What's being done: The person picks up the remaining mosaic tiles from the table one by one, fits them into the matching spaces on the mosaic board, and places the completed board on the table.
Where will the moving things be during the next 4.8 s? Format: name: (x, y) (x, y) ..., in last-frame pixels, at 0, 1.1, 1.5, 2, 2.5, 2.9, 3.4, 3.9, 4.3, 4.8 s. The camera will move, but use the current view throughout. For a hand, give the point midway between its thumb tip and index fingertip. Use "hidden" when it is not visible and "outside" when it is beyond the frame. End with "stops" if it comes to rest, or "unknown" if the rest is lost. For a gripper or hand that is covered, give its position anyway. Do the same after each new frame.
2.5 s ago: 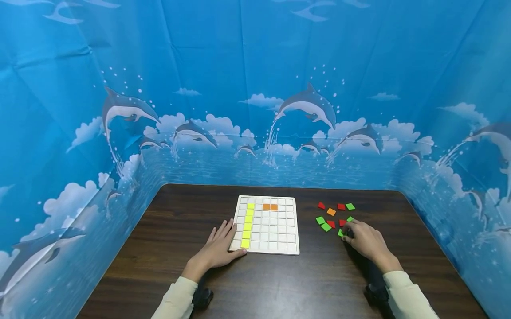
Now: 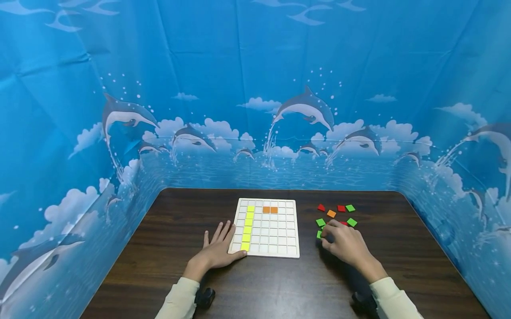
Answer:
green square mosaic tile: (320, 235) (295, 243) (288, 245) (283, 248) stops
right hand: (317, 240) (292, 249) (286, 250) (281, 252) (277, 253) (277, 254) (277, 255) (281, 250) (296, 243) (317, 232)

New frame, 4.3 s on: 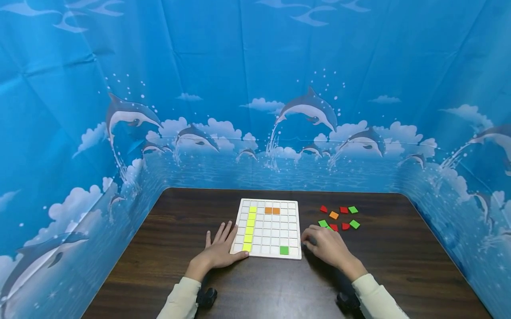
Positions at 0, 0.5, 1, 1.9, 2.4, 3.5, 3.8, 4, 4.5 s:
green square mosaic tile: (329, 231) (329, 231) (328, 231) (325, 233) (325, 233) (321, 232) (318, 232) (317, 233) (309, 233)
right hand: (298, 244) (320, 233) (324, 231) (320, 238) (321, 239) (318, 238) (315, 238) (313, 238) (305, 240)

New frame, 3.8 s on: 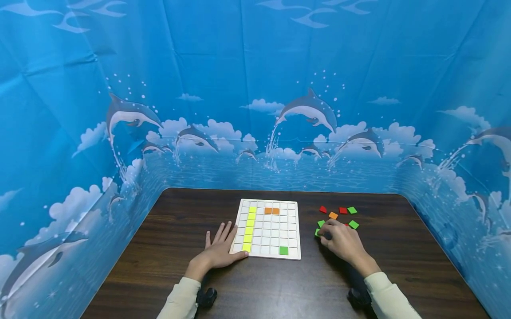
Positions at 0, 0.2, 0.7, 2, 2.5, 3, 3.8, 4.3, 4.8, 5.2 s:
green square mosaic tile: (318, 232) (316, 233) (309, 233) (284, 239) (278, 242) (274, 248) stops
right hand: (314, 238) (312, 238) (305, 240) (281, 244) (274, 248) (270, 252) (269, 256) (269, 256) (270, 255) (279, 249)

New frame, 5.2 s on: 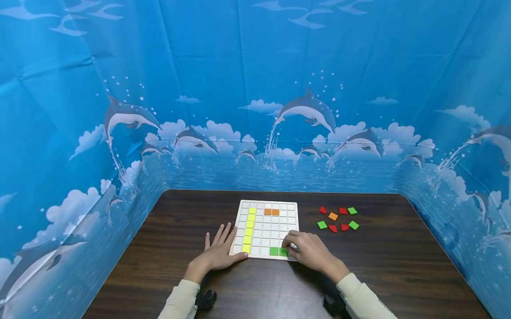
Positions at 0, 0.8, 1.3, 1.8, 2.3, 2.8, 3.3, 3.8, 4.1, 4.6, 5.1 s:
green square mosaic tile: (322, 225) (322, 225) (322, 225) (321, 226) (320, 225) (315, 227) (308, 229) (300, 233) (295, 234) (287, 239) (277, 245)
right hand: (279, 250) (315, 227) (317, 229) (317, 230) (316, 230) (312, 232) (305, 234) (296, 238) (291, 240) (283, 245) (273, 251)

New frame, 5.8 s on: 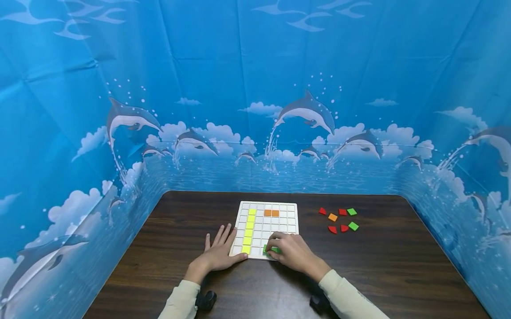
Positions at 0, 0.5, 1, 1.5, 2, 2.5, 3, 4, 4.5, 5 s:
right hand: (261, 254) (258, 255) (260, 258) (260, 257) (262, 258) (272, 254) (287, 251) (324, 239) (339, 232) (347, 228)

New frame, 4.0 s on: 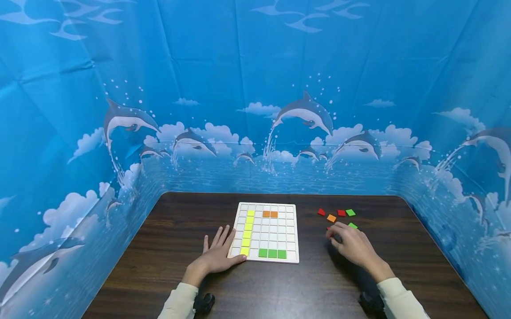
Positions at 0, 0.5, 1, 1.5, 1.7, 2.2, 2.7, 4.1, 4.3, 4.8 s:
green square mosaic tile: (353, 226) (353, 226) (351, 227) (351, 227) (350, 227) (350, 227) (350, 227) (332, 226) (326, 227) (308, 229)
right hand: (323, 240) (337, 233) (345, 228) (347, 230) (347, 231) (348, 232) (348, 231) (329, 232) (322, 233) (306, 235)

